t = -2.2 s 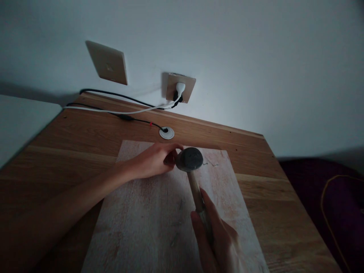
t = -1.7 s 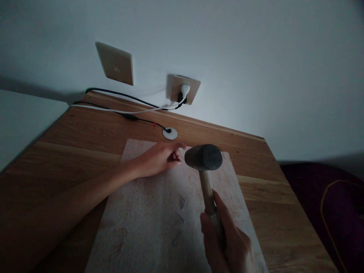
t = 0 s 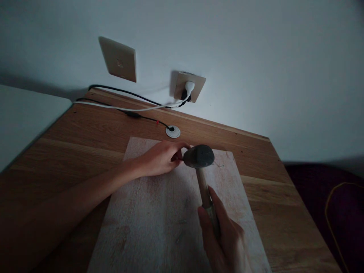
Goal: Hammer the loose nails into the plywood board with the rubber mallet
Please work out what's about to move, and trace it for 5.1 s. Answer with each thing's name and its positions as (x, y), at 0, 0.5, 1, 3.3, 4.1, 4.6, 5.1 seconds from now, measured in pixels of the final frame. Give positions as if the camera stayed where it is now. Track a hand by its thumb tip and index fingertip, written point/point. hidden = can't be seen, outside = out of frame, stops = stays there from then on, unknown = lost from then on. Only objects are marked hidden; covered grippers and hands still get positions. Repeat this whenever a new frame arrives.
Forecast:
black rubber mallet: (201, 175) (200, 176) (198, 176) (218, 202) stops
small steel nail: (186, 202) (186, 202) (186, 202) (186, 202) (178, 183) (174, 171) (170, 157)
left hand: (175, 159)/(191, 152) (176, 159)/(191, 151) (175, 160)/(191, 151) (183, 162)/(190, 150) (181, 204)/(187, 207) (170, 172)/(175, 176) (170, 158)/(172, 160)
right hand: (206, 207)/(206, 189) (206, 208)/(205, 189) (205, 207)/(203, 189) (224, 231)/(218, 235) (226, 226)/(215, 215) (223, 224)/(213, 214) (230, 232)/(214, 218)

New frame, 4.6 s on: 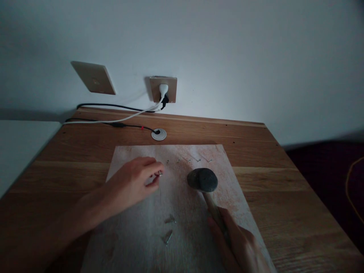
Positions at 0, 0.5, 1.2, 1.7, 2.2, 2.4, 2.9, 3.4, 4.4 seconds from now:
black rubber mallet: (208, 197) (208, 196) (208, 197) (208, 197) (178, 177) (175, 174) (177, 174) (175, 175) (173, 176)
small steel nail: (158, 174) (153, 161) (158, 162) (158, 161) (159, 162) hidden hidden hidden hidden
left hand: (155, 175)/(159, 179) (153, 162)/(156, 164) (158, 162)/(160, 164) (156, 163)/(160, 159) (153, 164)/(163, 151) stops
right hand: (211, 221)/(206, 211) (217, 228)/(206, 216) (212, 219)/(207, 213) (209, 219)/(208, 213) (178, 196)/(178, 198) (175, 192)/(174, 193) (175, 191)/(178, 194) (174, 192)/(176, 192) (172, 192)/(174, 195)

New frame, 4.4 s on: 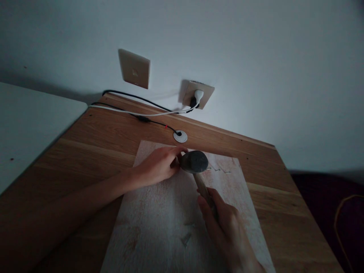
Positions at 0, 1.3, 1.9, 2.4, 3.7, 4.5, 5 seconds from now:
black rubber mallet: (199, 180) (207, 178) (203, 179) (200, 179) (216, 198) stops
small steel nail: (189, 224) (189, 224) (189, 224) (189, 224) hidden (167, 160) (169, 159)
left hand: (176, 164)/(188, 155) (177, 164)/(187, 151) (176, 163)/(188, 150) (178, 162)/(188, 150) (204, 241)/(199, 238) (171, 161)/(173, 162) (171, 160)/(173, 161)
right hand: (200, 196)/(196, 198) (205, 196)/(200, 194) (203, 198)/(200, 195) (201, 200)/(198, 198) (216, 219)/(210, 216) stops

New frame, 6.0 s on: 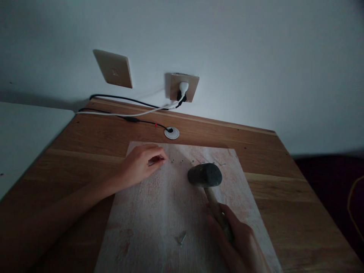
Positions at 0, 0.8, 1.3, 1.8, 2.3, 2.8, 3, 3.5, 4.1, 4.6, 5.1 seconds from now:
black rubber mallet: (209, 193) (184, 171) (184, 170) (181, 173) (185, 172) (180, 173) (181, 174) (181, 174) (182, 173) (181, 174) (186, 179)
left hand: (162, 160)/(164, 164) (159, 161)/(169, 151) (161, 161)/(169, 149) (158, 162)/(170, 152) (159, 162)/(170, 150) (160, 163)/(170, 148) (159, 162)/(169, 149) (158, 161)/(171, 150) (159, 162)/(171, 150) (159, 162)/(171, 148) (160, 162)/(170, 147)
right hand: (209, 213)/(205, 212) (185, 192)/(183, 191) (185, 190)/(183, 191) (182, 193)/(182, 188) (184, 194)/(183, 186) (182, 193)/(180, 190) (182, 195)/(180, 190) (182, 195)/(181, 188) (183, 194)/(183, 188) (183, 196)/(181, 190) (187, 200)/(186, 191)

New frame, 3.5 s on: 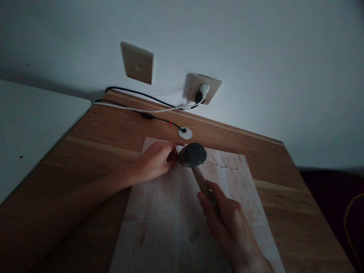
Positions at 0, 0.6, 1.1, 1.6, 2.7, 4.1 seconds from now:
black rubber mallet: (197, 173) (199, 173) (197, 173) (202, 178) (221, 192) (218, 193)
small steel nail: (193, 236) (193, 236) (193, 236) (193, 236) hidden (163, 157)
left hand: (173, 158)/(187, 149) (173, 159)/(187, 149) (173, 159)/(186, 147) (174, 160)/(186, 146) (204, 254)/(195, 256) (167, 156)/(168, 158)
right hand: (201, 194)/(196, 187) (202, 193)/(198, 187) (201, 195)/(196, 189) (205, 199)/(201, 191) (220, 208)/(217, 209) (219, 208)/(213, 200)

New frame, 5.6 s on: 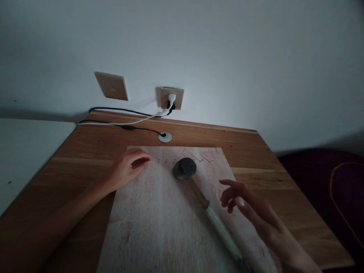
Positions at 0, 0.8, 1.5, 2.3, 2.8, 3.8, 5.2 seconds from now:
black rubber mallet: (193, 187) (192, 186) (164, 171) (165, 171) (169, 169) (200, 181) hidden
left hand: (149, 161)/(151, 162) (148, 162)/(151, 163) (146, 164)/(152, 150) (147, 163)/(152, 151) (147, 164)/(152, 152) stops
right hand: (232, 199)/(219, 187) (199, 212)/(197, 201) (169, 199)/(169, 186) (169, 198)/(170, 185) (170, 199)/(172, 185) (193, 205)/(190, 199) unknown

